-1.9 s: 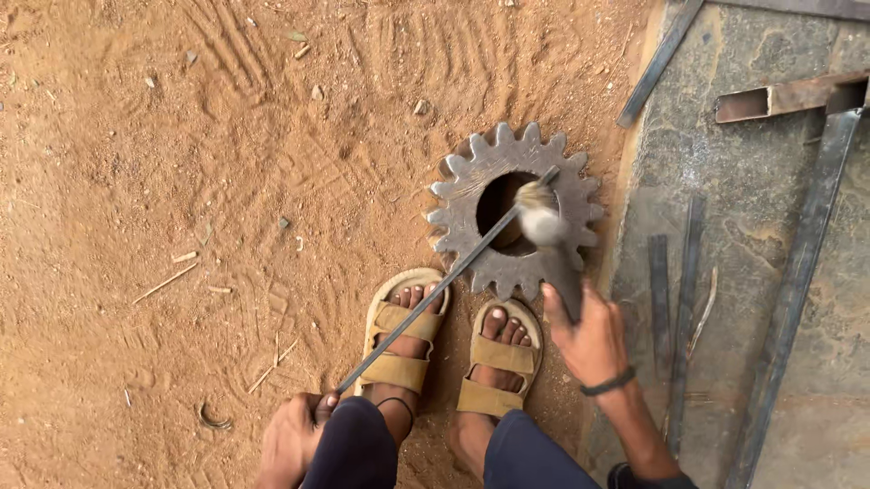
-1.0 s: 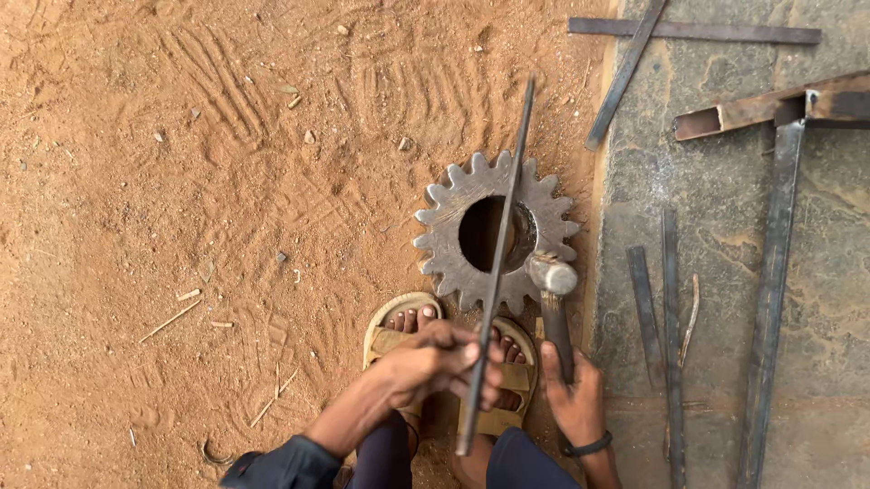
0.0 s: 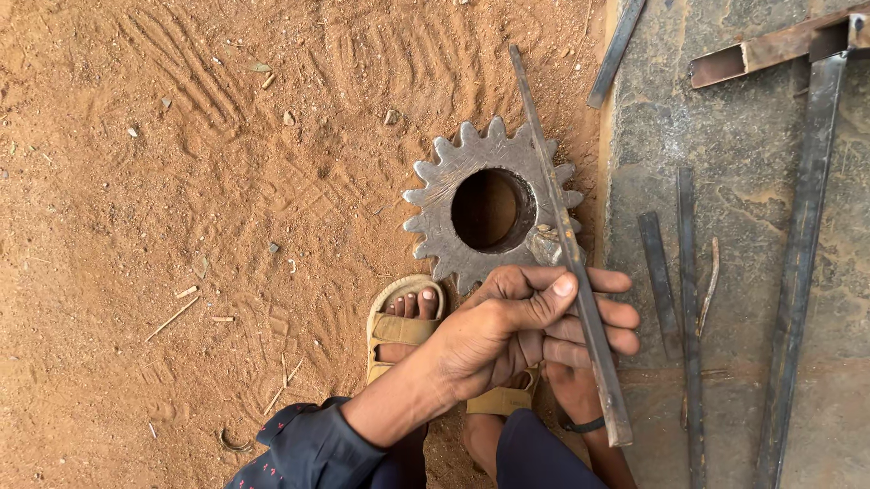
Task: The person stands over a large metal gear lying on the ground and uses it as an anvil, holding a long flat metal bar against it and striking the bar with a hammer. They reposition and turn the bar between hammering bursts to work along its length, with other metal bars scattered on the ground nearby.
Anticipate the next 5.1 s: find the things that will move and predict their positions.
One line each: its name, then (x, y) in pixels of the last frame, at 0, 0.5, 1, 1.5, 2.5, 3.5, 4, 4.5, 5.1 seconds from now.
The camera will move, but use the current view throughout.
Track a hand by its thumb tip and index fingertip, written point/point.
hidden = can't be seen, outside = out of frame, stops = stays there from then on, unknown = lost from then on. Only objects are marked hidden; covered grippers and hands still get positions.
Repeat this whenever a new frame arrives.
long flat metal bar: (561, 220) (567, 216) (573, 213) (576, 210) (574, 212) (506, 149) (493, 181) (469, 216) (452, 268)
hammer with dark handle: (555, 258) (553, 254) (554, 253) (554, 253) (553, 253) (559, 281) (793, 280) (596, 190) (578, 197)
left hand: (566, 279)/(618, 284) (574, 272)/(618, 286) (574, 263)/(614, 293) (577, 255)/(617, 296) (572, 259)/(596, 307) (427, 282)/(424, 291) (412, 305)/(403, 332) (391, 336)/(384, 349) (367, 379)/(366, 378)
right hand: (554, 331)/(551, 328) (548, 339)/(560, 302) (549, 338)/(563, 306) (547, 344)/(559, 317) (549, 342)/(558, 326) (550, 319)/(547, 340) (750, 335)/(713, 301) (599, 244)/(595, 265) (583, 231)/(589, 257)

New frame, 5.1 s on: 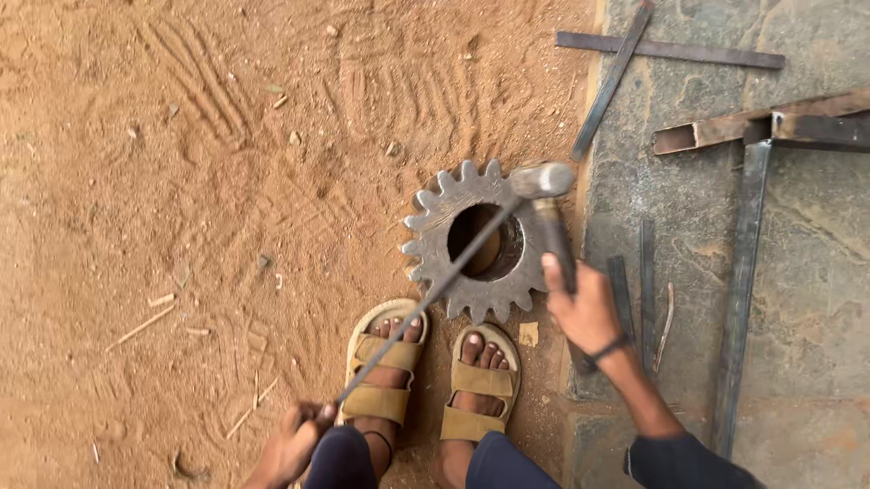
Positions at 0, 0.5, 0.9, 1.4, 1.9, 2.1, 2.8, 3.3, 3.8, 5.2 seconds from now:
long flat metal bar: (432, 296) (411, 314) (414, 295) (477, 225) (528, 243) (542, 237) (557, 230) (535, 239) (454, 242) (405, 290)
hammer with dark handle: (556, 238) (799, 393) (592, 273) (539, 317) (537, 306) (528, 285) (528, 276) (539, 295) (533, 319) (754, 341)
left hand: (340, 404)/(336, 403) (320, 445)/(320, 427) (314, 410)/(305, 436) (438, 322)/(454, 339) (527, 314)/(557, 320) (545, 301)/(578, 306) (567, 286)/(606, 292) (527, 273)/(575, 310) (377, 369)/(372, 398) (302, 404)/(296, 415)
right hand: (560, 268)/(562, 293) (866, 420)/(781, 407) (586, 319)/(572, 337) (533, 354)/(528, 369) (526, 364)/(529, 357) (519, 365)/(516, 376) (522, 362)/(520, 364) (525, 365)/(515, 372) (525, 352)/(519, 365) (758, 347)/(714, 352)

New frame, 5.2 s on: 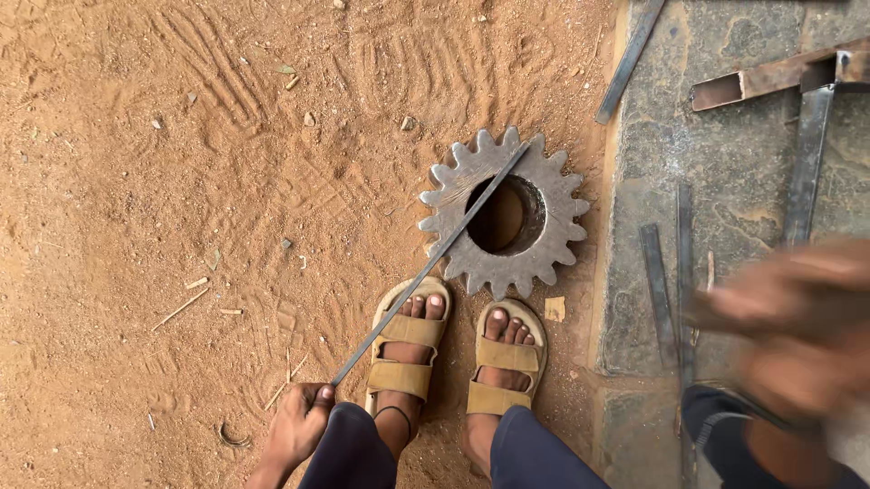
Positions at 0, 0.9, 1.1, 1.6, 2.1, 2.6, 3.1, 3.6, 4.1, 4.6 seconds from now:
long flat metal bar: (428, 268) (414, 281) (419, 281) (486, 183) (532, 177) (558, 164) (564, 160) (567, 166) stops
hammer with dark handle: (802, 312) (561, 207) (602, 224) (568, 278) (535, 251) (541, 282) (546, 310) (548, 323) (547, 328) (547, 330)
left hand: (333, 378)/(329, 388) (323, 388)/(320, 392) (323, 394)/(320, 403) (453, 292)/(473, 298) (541, 248)/(577, 249) (567, 217)/(612, 219) (576, 218)/(617, 226) (575, 215)/(615, 225) (585, 228)/(620, 219) (575, 212)/(613, 230)
right hand: (806, 318)/(754, 325) (558, 240)/(568, 262) (607, 280)/(602, 302) (568, 316)/(563, 335) (528, 312)/(531, 326) (531, 315)/(530, 328) (533, 320)/(530, 332) (531, 324)/(529, 331) (530, 326)/(529, 330) (531, 329)/(530, 341)

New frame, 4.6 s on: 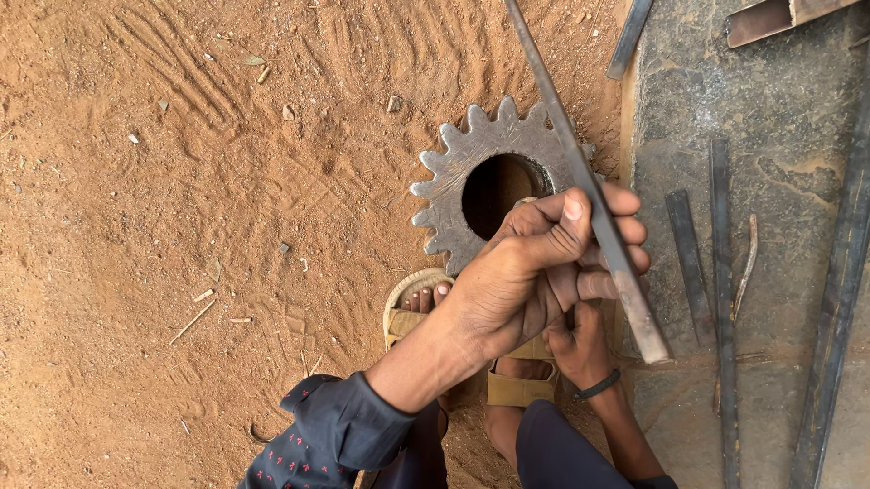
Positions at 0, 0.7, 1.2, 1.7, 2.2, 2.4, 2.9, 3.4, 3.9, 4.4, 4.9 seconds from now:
long flat metal bar: (572, 149) (569, 144) (530, 161) (479, 167) (524, 173) (533, 165) (533, 165) (511, 200) (476, 244) (460, 278) (438, 294)
hammer with dark handle: (568, 312) (566, 305) (552, 238) (550, 252) (590, 265) (865, 332) (602, 270) (599, 258) (579, 244) (654, 287) (767, 303)
left hand: (582, 200)/(629, 216) (576, 208)/(617, 222) (538, 247)/(570, 262) (439, 287)/(460, 316) (442, 289)/(439, 289) (445, 288)/(441, 292) (448, 293)/(442, 295) (415, 325)/(411, 337) (377, 360)/(374, 380) (358, 389)/(353, 409) (343, 435)/(342, 412)
right hand: (549, 314)/(551, 323) (551, 312)/(549, 315) (545, 309)/(547, 309) (550, 287)/(550, 309) (591, 319)/(588, 317) (740, 397)/(714, 349) (603, 339)/(599, 341) (592, 307)/(593, 321) (572, 291)/(579, 307) (617, 329)/(616, 332) (715, 360)/(682, 345)

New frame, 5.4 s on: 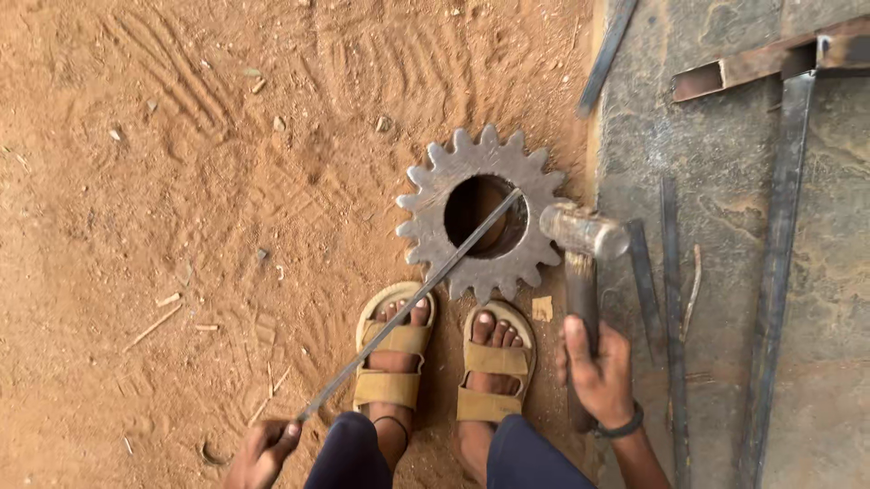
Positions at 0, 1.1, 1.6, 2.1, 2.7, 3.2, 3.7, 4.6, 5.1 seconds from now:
long flat metal bar: (408, 307) (520, 209) (543, 192) (488, 202) (459, 175) (464, 184) (449, 214) (419, 275) (396, 319)
hammer with dark handle: (582, 285) (555, 282) (553, 339) (548, 304) (559, 298) (502, 261) (820, 356) (501, 228) (803, 343)
left hand: (303, 417)/(296, 420) (528, 287)/(560, 300) (557, 255)/(602, 268) (488, 324)/(504, 333) (385, 318)/(384, 325) (392, 315)/(394, 315) (375, 335)/(366, 346) (341, 396)/(333, 403) (316, 436)/(308, 443)
right hand: (571, 326)/(562, 342) (533, 337)/(533, 339) (536, 338)/(538, 343) (538, 333)/(534, 344) (558, 336)/(554, 347) (502, 295)/(518, 303) outside/(821, 375) (526, 266)/(537, 279) (749, 333)/(694, 330)

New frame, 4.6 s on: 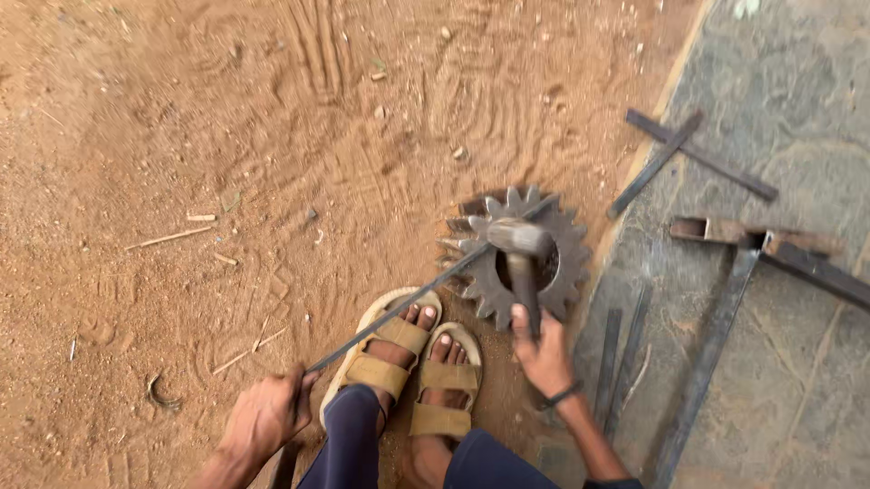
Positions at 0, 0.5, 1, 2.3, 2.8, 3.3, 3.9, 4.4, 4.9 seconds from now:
long flat metal bar: (428, 288) (384, 321) (390, 311) (639, 205) (642, 203) (644, 201) (630, 208) (525, 203) (532, 206)
hammer with dark handle: (523, 274) (760, 414) (570, 322) (522, 369) (520, 373) (520, 376) (518, 379) (525, 368) (553, 372)
left hand: (317, 373)/(303, 378) (269, 407)/(255, 411) (279, 401)/(270, 398) (640, 278)/(658, 285) (643, 270)/(660, 277) (641, 268)/(650, 290) (624, 283)/(628, 299) (416, 332)/(423, 313) (420, 313)/(411, 302)
right hand: (538, 311)/(535, 326) (728, 399)/(683, 391) (560, 359)/(548, 372) (508, 393)/(498, 408) (507, 390)/(495, 411) (507, 391)/(495, 411) (507, 391)/(495, 412) (511, 389)/(500, 405) (549, 399)/(533, 404)

